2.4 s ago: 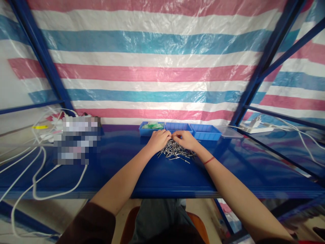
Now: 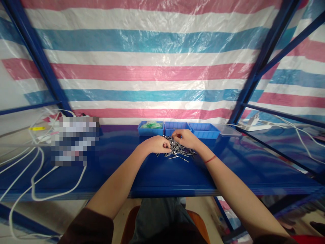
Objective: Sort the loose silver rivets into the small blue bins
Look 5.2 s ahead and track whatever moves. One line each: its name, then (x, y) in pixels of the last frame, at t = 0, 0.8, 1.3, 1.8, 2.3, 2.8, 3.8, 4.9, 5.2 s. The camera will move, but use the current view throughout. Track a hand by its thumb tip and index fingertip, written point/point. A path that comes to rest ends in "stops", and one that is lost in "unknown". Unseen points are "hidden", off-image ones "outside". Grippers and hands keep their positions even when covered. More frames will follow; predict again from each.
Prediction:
left hand: (169, 151)/(169, 152) (172, 144)/(170, 147) (172, 147)/(169, 150) (175, 148)/(172, 150) (171, 132)/(173, 133) (171, 133)/(173, 133) (170, 130)/(168, 127) (173, 144)/(172, 146) (169, 134)/(171, 135)
right hand: (176, 137)/(172, 140) (174, 140)/(172, 143) (176, 138)/(173, 140) (176, 139)/(173, 141) (173, 136)/(170, 137) (173, 130)/(173, 132) (176, 128)/(173, 130) (179, 130)/(176, 131) (171, 135)/(173, 140)

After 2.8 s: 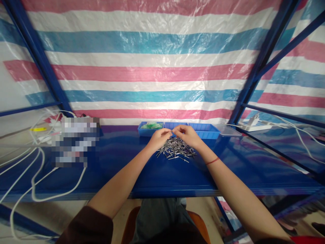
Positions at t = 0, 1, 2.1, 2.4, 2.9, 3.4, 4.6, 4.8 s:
left hand: (171, 133)/(173, 134) (170, 130)/(168, 127) (173, 144)/(172, 147) (169, 135)/(171, 135) (170, 131)/(171, 130) (168, 131)/(169, 129) (170, 142)/(169, 143) (169, 137)/(169, 138)
right hand: (173, 131)/(173, 133) (176, 128)/(173, 130) (179, 130)/(177, 131) (171, 135)/(173, 141) (172, 131)/(173, 136) (173, 131)/(174, 128) (176, 136)/(172, 137) (173, 140)/(170, 142)

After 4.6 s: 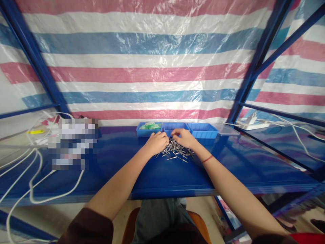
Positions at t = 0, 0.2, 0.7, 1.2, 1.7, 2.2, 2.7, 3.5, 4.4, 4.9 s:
silver rivet: hidden (168, 137) (169, 133) (171, 131) (169, 132) (179, 123) hidden hidden hidden hidden
silver rivet: hidden hidden hidden hidden hidden hidden hidden (167, 132) (168, 131) (180, 124)
left hand: (169, 142)/(167, 144) (167, 137)/(167, 138) (169, 134)/(169, 134) (169, 134)/(171, 132) (167, 133)/(169, 133) (165, 143)/(168, 144) (166, 152)/(169, 152) (167, 132)/(168, 135) (167, 133)/(167, 132) (168, 144)/(169, 146)
right hand: (174, 136)/(170, 137) (171, 140)/(168, 142) (169, 135)/(168, 137) (170, 134)/(169, 135) (170, 132)/(171, 133) (179, 126)/(178, 122) (174, 130)/(171, 130) (168, 134)/(167, 134) (169, 132)/(168, 132) (180, 124)/(181, 124)

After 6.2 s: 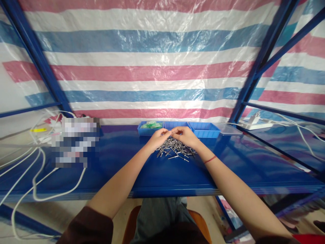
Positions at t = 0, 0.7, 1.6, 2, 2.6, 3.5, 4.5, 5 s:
silver rivet: (171, 131) (170, 128) (178, 123) hidden hidden hidden hidden hidden
silver rivet: hidden hidden hidden hidden hidden (170, 132) (181, 126) hidden
left hand: (172, 132)/(171, 134) (171, 130)/(170, 128) (169, 134)/(171, 130) (170, 148)/(172, 149) (171, 146)/(169, 148) (172, 134)/(171, 134) (172, 139)/(173, 137) (176, 147)/(175, 148)
right hand: (170, 134)/(170, 135) (170, 129)/(171, 128) (179, 124)/(178, 124) (176, 128)/(174, 126) (175, 131)/(173, 131) (170, 129)/(171, 131) (181, 125)/(181, 127) (176, 129)/(174, 128)

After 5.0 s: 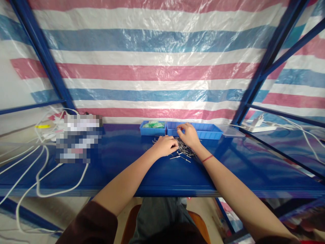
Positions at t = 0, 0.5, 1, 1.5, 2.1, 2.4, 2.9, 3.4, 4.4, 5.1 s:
silver rivet: hidden (171, 131) (173, 131) (172, 130) (184, 125) hidden hidden hidden hidden hidden
silver rivet: hidden hidden hidden hidden hidden hidden (172, 137) (174, 132) (179, 123) hidden
left hand: (178, 147)/(177, 149) (170, 130)/(172, 134) (175, 133)/(176, 133) (174, 133)/(173, 134) (171, 139)/(173, 141) (173, 145)/(172, 144) (171, 138)/(170, 140) (172, 132)/(173, 131) (170, 135)/(171, 134) (174, 140)/(174, 140)
right hand: (179, 129)/(176, 129) (172, 133)/(171, 133) (174, 129)/(173, 131) (174, 131)/(172, 132) (184, 125)/(185, 128) (179, 127)/(179, 131) (175, 140)/(172, 141) (174, 132)/(171, 136) (180, 124)/(181, 126) (177, 133)/(174, 133)

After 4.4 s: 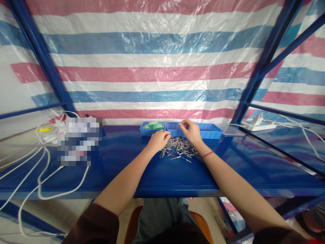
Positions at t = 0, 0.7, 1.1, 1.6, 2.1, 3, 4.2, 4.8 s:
silver rivet: hidden hidden (174, 135) (174, 135) (174, 133) (183, 124) hidden hidden
right hand: (180, 124)/(180, 126) (177, 133)/(174, 134) (176, 137)/(173, 134) (176, 133)/(175, 134) (173, 132)/(175, 134) (184, 125)/(183, 127) (175, 136)/(171, 135) (174, 132)/(173, 133)

